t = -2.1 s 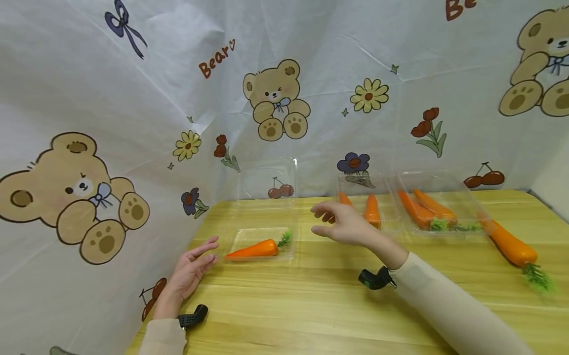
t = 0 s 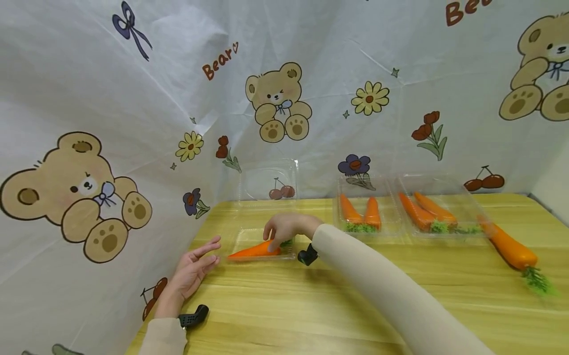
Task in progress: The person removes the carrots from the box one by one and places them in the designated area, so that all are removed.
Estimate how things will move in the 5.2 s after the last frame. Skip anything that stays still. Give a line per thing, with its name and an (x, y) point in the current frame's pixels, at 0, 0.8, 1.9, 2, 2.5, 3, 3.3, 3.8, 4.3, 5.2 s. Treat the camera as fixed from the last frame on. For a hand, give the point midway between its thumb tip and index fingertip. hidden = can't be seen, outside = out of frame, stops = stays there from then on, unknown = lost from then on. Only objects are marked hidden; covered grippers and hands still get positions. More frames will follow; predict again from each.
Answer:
orange toy carrot: (260, 249) (259, 250) (253, 227) (254, 225) (259, 224) (265, 234) (274, 238) (291, 247) (307, 246) (357, 232)
right hand: (270, 247) (267, 252) (263, 232) (265, 232) (268, 233) (275, 244) (283, 248) (299, 259) (317, 258) (365, 241)

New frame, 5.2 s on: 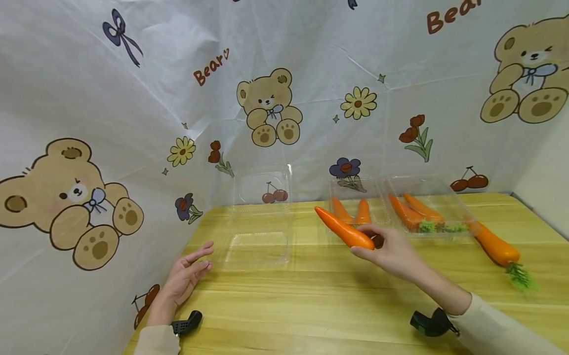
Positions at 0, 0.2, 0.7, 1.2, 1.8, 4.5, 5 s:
orange toy carrot: (349, 233) (359, 229) (391, 215) (418, 213) (453, 204) hidden (508, 238)
right hand: (356, 241) (368, 237) (399, 225) (428, 222) (465, 214) unknown

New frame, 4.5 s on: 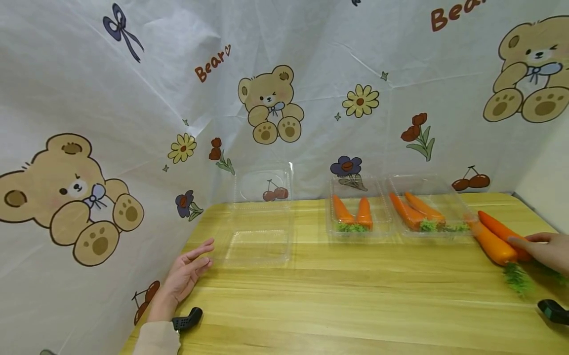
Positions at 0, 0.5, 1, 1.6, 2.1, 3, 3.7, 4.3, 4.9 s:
clear plastic clamshell box: (260, 229) (260, 229) (260, 229) (260, 229) (260, 229) (260, 229) (258, 231) (250, 236) (237, 242)
left hand: (214, 255) (214, 255) (214, 255) (214, 255) (214, 255) (213, 255) (212, 256) (201, 262) (186, 269)

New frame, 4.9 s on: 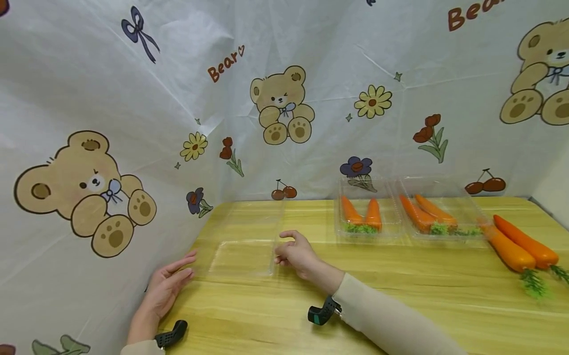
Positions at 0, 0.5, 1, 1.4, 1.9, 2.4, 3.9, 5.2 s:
clear plastic clamshell box: (245, 240) (233, 242) (228, 242) stops
left hand: (196, 264) (184, 267) (179, 264) (178, 261) (204, 248) (248, 242) (328, 241) (344, 229)
right hand: (280, 244) (267, 245) (262, 244) (262, 243) (277, 248) (297, 255) (361, 254) (366, 238)

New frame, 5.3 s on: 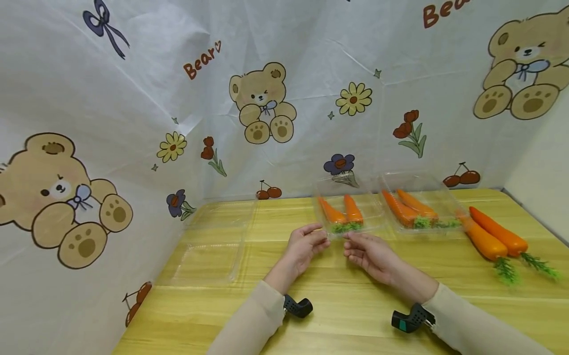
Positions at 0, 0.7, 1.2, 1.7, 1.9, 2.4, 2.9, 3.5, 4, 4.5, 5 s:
clear clamshell box with two carrots: (344, 209) (336, 214) (333, 218) (330, 221) (329, 223) (330, 226) stops
left hand: (329, 230) (340, 244) (325, 238) (309, 234) (303, 233) (290, 234) (292, 238) (291, 247) stops
right hand: (349, 236) (345, 248) (347, 253) (351, 256) (355, 257) (369, 257) (380, 254) (376, 251) (376, 243) (375, 253) (375, 255)

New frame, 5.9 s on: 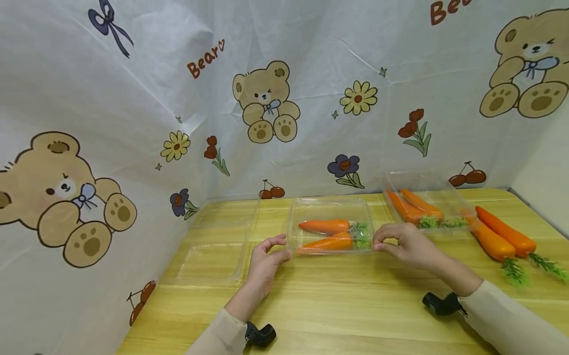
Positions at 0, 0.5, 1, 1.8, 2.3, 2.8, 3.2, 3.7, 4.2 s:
clear clamshell box with two carrots: (331, 228) (330, 228) (331, 228) (333, 226) (333, 221) (333, 217) stops
right hand: (379, 250) (378, 250) (382, 242) (382, 206) (379, 179) (379, 166) (379, 167) (372, 180) (370, 189)

